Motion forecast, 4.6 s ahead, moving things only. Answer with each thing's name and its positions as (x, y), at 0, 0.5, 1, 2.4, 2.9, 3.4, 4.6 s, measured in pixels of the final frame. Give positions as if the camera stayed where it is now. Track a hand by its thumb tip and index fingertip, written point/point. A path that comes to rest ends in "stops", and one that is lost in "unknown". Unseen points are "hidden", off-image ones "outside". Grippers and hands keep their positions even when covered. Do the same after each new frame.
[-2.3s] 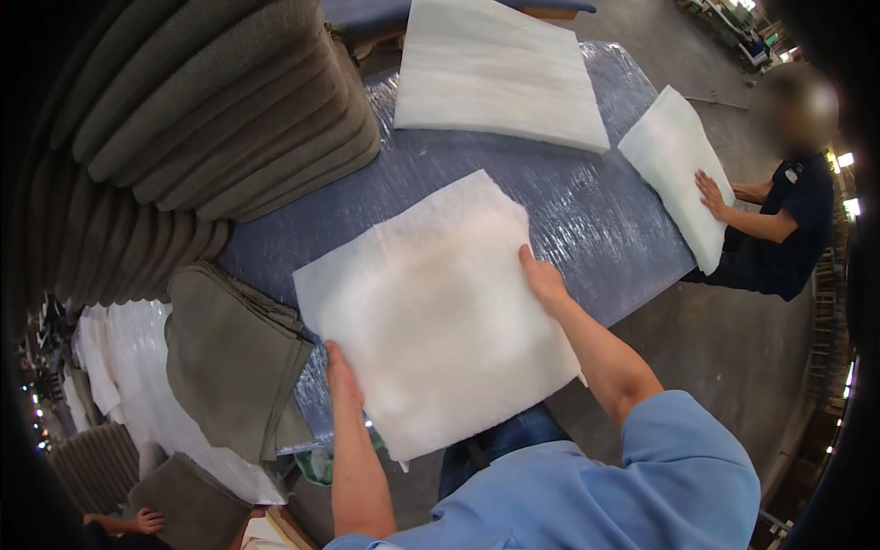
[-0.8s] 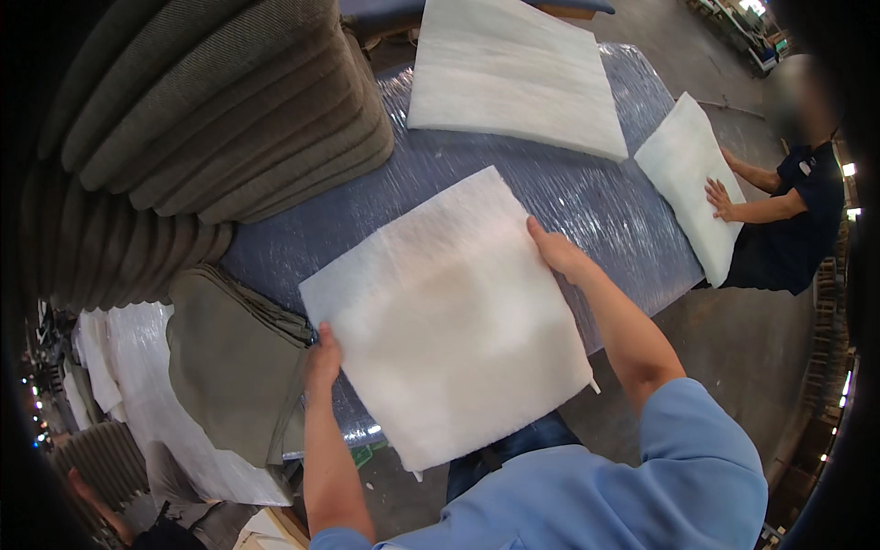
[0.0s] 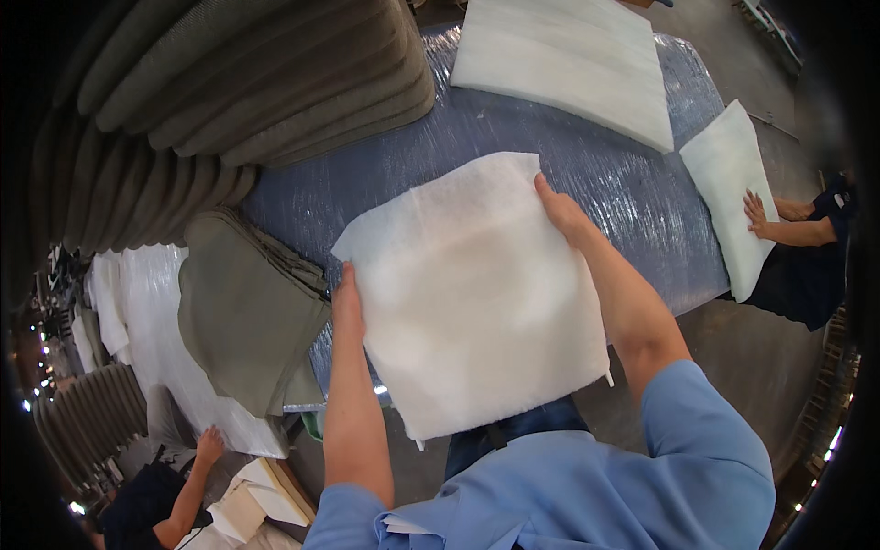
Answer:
left hand: (346, 260)/(356, 271) (329, 272)/(328, 275) (378, 318)/(389, 324) (371, 367)/(365, 370) (379, 380)/(404, 373) (367, 385)/(391, 384) (335, 274)/(353, 275)
right hand: (534, 178)/(533, 202) (582, 173)/(577, 185) (584, 252)/(567, 264) (604, 304)/(606, 307) (596, 320)/(575, 326) (598, 327)/(576, 345) (553, 189)/(555, 221)

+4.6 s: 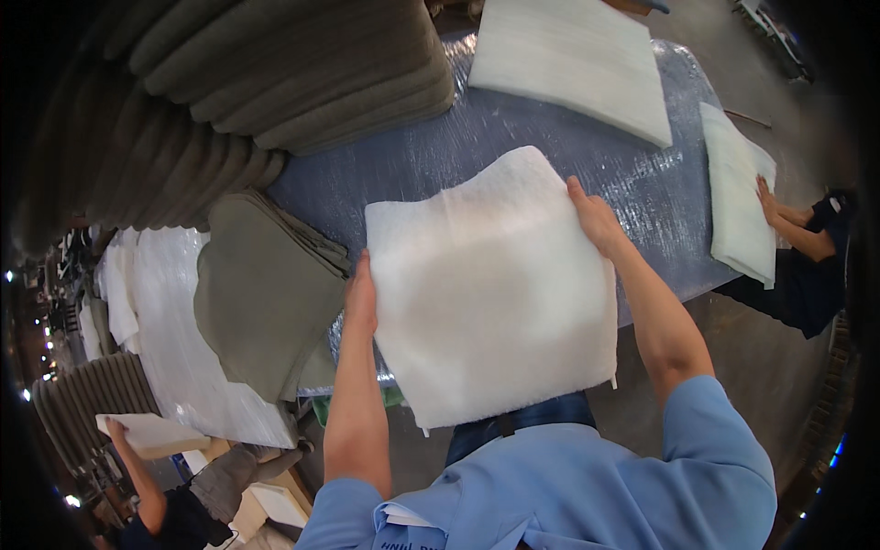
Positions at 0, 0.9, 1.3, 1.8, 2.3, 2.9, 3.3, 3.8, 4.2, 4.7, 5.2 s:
foam seat cushion with white batting: (491, 296) (478, 260) (505, 234) (597, 249) (476, 308) (490, 292) (513, 270) stops
left hand: (364, 249)/(380, 255) (274, 286)/(312, 260) (257, 239)/(308, 210) (419, 90)/(458, 93) (349, 259)/(388, 250) (386, 298)/(381, 294) (404, 286)/(406, 289) (421, 282)/(419, 297) (417, 281)/(415, 293) (443, 260)/(434, 257) (388, 300)/(391, 279)
right hand: (570, 177)/(571, 212) (660, 200)/(631, 216) (700, 189)/(657, 199) (708, 395)/(706, 323) (509, 360)/(520, 335) (580, 239)/(582, 242) (506, 264)/(501, 221) (439, 301)/(423, 269) (454, 311)/(435, 277) (463, 296)/(446, 277) (461, 289)/(475, 284)

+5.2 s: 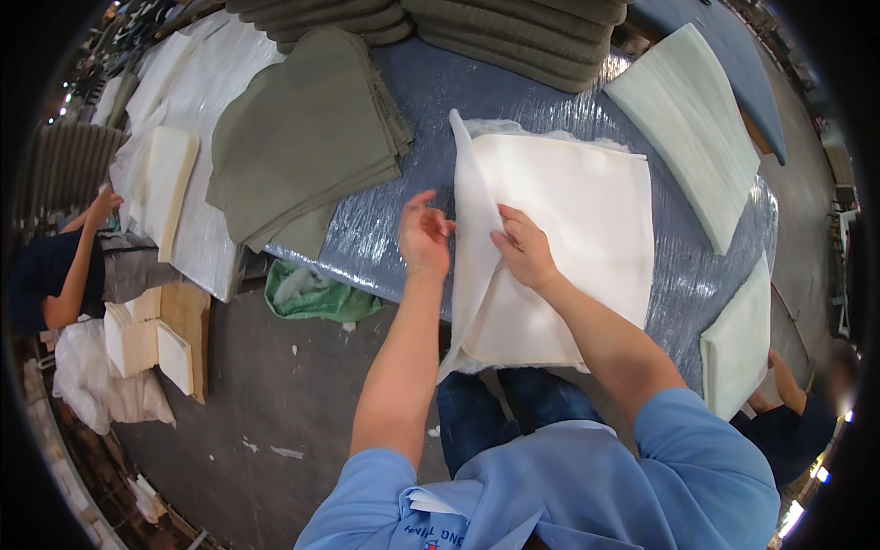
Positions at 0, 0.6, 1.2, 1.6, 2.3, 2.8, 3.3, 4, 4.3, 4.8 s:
foam seat cushion with white batting: (550, 247) (550, 245) (557, 244) (554, 244) (567, 236) (569, 231) (570, 227) (566, 230) (563, 232) (560, 237)
left hand: (419, 205)/(432, 188) (514, 242)/(494, 203) (474, 225)/(468, 197) (470, 159)/(454, 140) (516, 165)/(521, 156) (439, 125)/(454, 123) (529, 170)/(541, 162) (486, 200)/(491, 180) (491, 163)/(502, 138) (489, 156)/(488, 129)
right hand: (491, 237)/(506, 241) (526, 246)/(524, 209) (484, 235)/(485, 193) (475, 245)/(464, 214) (490, 248)/(481, 234) (484, 201)/(500, 167) (491, 212)/(491, 186) (516, 180)/(503, 167) (539, 168)/(532, 154) (510, 214)/(499, 209)

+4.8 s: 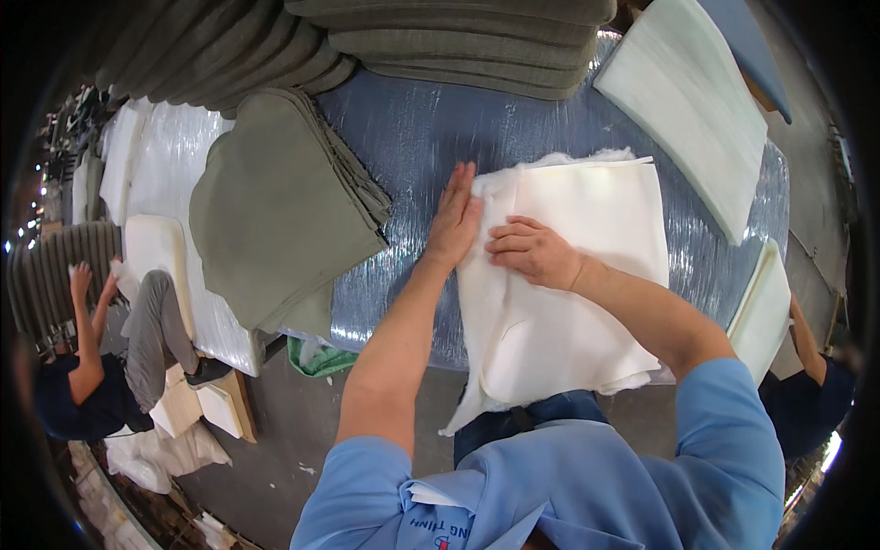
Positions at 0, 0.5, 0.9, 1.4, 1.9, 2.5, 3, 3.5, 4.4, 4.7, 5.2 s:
foam seat cushion with white batting: (564, 282) (557, 282) (558, 281) (546, 309) (553, 299) (553, 307) (563, 294) (570, 302) (640, 415) (619, 414) (633, 404)
left hand: (475, 200)/(469, 166) (501, 296)/(473, 260) (536, 276)/(495, 248) (448, 306)/(437, 274) (523, 345)/(483, 330) (484, 368)/(475, 354) (497, 369)/(494, 362) (531, 419)/(513, 389) (652, 438)/(640, 443) (636, 466)/(647, 442) (640, 451)/(649, 425)
right hand: (508, 267)/(496, 264) (575, 270)/(572, 238) (575, 267)/(575, 231) (482, 299)/(465, 270) (486, 298)/(467, 273) (511, 328)/(493, 303) (518, 327)/(500, 301) (643, 254)/(651, 236) (646, 411)/(626, 385) (627, 400)/(624, 386) (651, 402)/(637, 393)

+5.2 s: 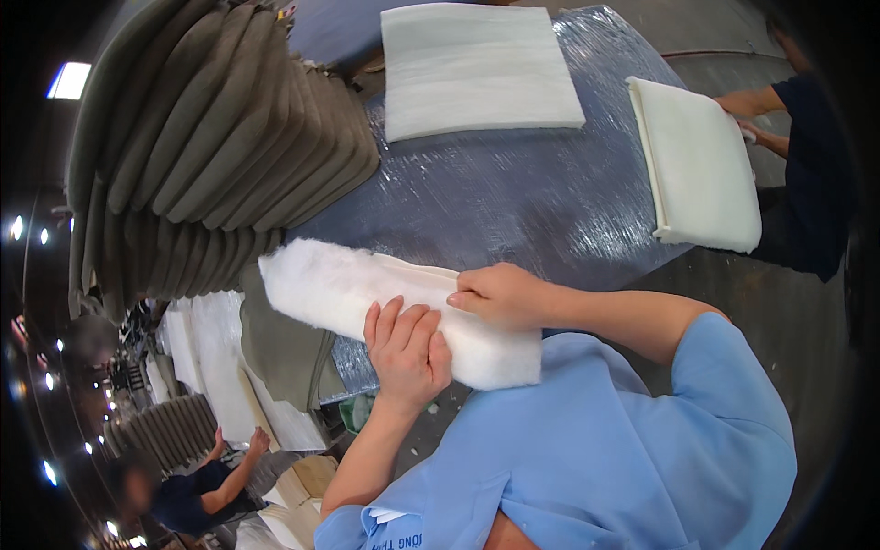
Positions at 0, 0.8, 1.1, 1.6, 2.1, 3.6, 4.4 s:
foam seat cushion with white batting: (406, 305) (420, 297) (436, 288) (433, 297) (435, 299) (426, 302) (420, 306)
left hand: (438, 335)/(438, 313) (483, 348)/(479, 324) (490, 341)/(482, 308) (504, 371)/(479, 309) (508, 365)/(471, 302) (512, 362)/(454, 305) (513, 368)/(452, 302)
right hand: (453, 299)/(466, 302) (511, 301)/(528, 323) (503, 316)/(509, 320) (492, 317)/(487, 325) (478, 345)/(483, 338) (473, 347)/(474, 339) (465, 323)/(469, 312)

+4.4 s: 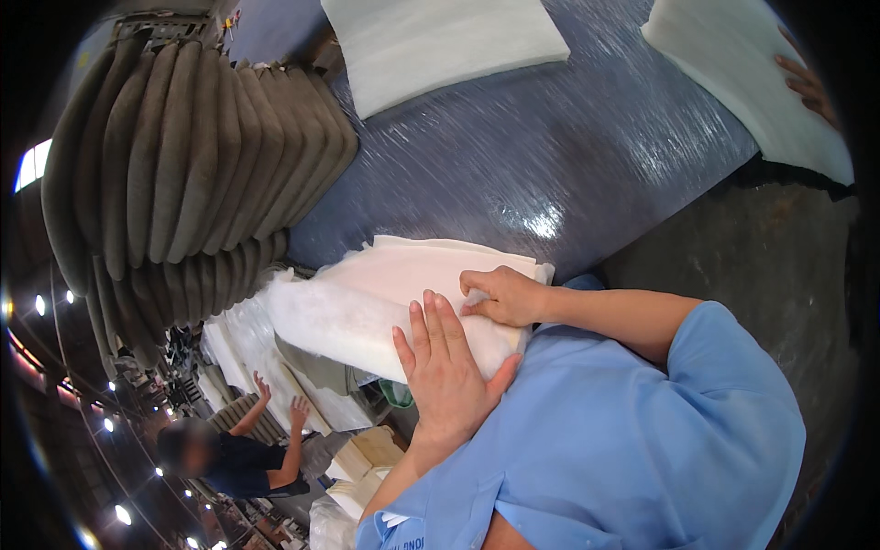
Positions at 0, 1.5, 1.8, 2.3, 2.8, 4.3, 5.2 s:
foam seat cushion with white batting: (410, 302) (417, 298) (412, 297) (400, 304) (388, 310) (388, 311) (379, 317)
left hand: (513, 356)/(434, 299) (521, 358)/(439, 293) (522, 360)/(438, 296) (526, 362)/(440, 295) (480, 389)/(395, 312) (407, 340)/(365, 296) (338, 333)/(336, 316)
right hand: (464, 307)/(468, 293) (501, 290)/(507, 293) (484, 319)/(496, 314) (472, 304)/(476, 295) (438, 319)/(456, 319) (410, 281)/(421, 275) (381, 270)/(398, 271)

